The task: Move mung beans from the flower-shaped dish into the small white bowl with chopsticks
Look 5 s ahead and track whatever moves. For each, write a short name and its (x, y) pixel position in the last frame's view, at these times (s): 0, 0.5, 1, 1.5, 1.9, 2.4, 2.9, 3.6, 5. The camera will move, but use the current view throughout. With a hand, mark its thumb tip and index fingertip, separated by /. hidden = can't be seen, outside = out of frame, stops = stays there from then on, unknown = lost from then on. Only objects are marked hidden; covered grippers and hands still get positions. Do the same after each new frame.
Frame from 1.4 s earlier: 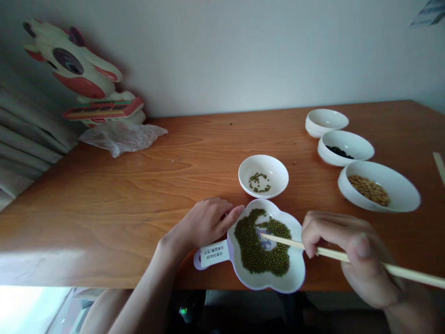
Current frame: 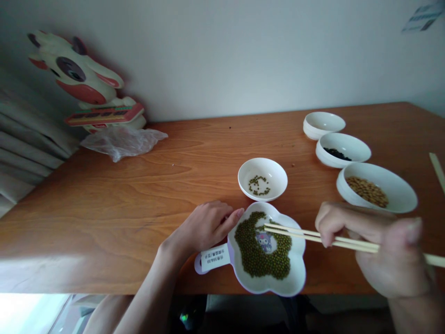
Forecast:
pair of wooden chopsticks: (348, 243) (346, 225) (332, 251) (330, 249) (343, 213) (338, 256) (337, 259) (346, 261) hidden
right hand: (421, 231)/(331, 253) (437, 210)/(332, 234) (363, 242)/(315, 257) (353, 236)/(312, 258) outside/(341, 218) (407, 252)/(332, 268) (360, 249)/(316, 268) (398, 262)/(331, 271) unknown

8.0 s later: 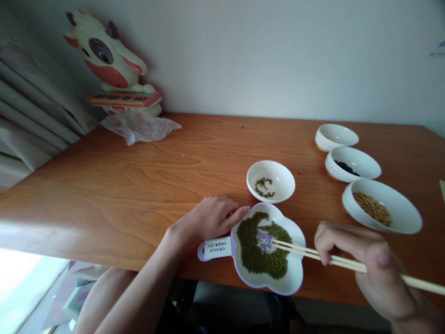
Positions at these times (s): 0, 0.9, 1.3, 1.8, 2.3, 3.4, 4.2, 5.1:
pair of wooden chopsticks: (349, 264) (341, 274) (339, 274) (355, 270) (347, 275) (344, 251) (332, 252) (313, 238)
left hand: (249, 210)/(235, 223) (248, 211)/(232, 223) (248, 211)/(232, 223) (248, 211)/(232, 224) (248, 211)/(233, 224) (214, 191)/(208, 218) (218, 218)/(203, 232) (219, 219)/(206, 234)
right hand: (388, 259)/(331, 272) (356, 266)/(318, 281) (365, 273)/(318, 282) (387, 265)/(331, 277) (358, 265)/(321, 282) (368, 229)/(330, 250) (329, 231)/(317, 249) (310, 232)/(298, 227)

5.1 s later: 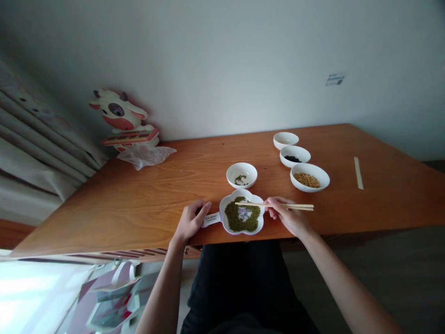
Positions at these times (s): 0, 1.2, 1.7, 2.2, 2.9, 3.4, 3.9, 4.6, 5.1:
pair of wooden chopsticks: (274, 205) (278, 206) (280, 205) (292, 219) (296, 212) stops
left hand: (211, 204)/(204, 217) (217, 211)/(211, 222) (218, 216)/(211, 225) (218, 218)/(211, 228) (218, 230)/(224, 214) (213, 226)/(221, 213) (210, 226)/(220, 214) (200, 232)/(213, 219) (210, 224)/(221, 213)
right hand: (271, 201)/(266, 201) (270, 197)/(264, 196) (277, 192)/(270, 203) (295, 205)/(282, 215) (300, 198)/(294, 212) stops

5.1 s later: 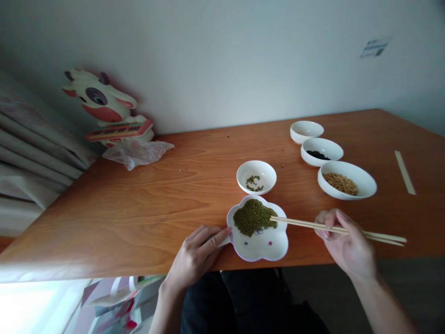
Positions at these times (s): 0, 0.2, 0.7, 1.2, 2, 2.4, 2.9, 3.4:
pair of wooden chopsticks: (334, 229) (334, 228) (330, 244) (314, 257) (312, 257) (317, 257) (319, 256) (321, 251)
left hand: (218, 243)/(231, 230) (222, 243)/(232, 229) (221, 236)/(223, 221) (221, 232)/(218, 232) stops
right hand: (339, 212)/(330, 230) (338, 212)/(329, 230) (346, 226)/(316, 243) (335, 247)/(297, 260) (336, 243)/(298, 262) (357, 248)/(306, 262) (350, 244)/(305, 261) (346, 232)/(306, 254)

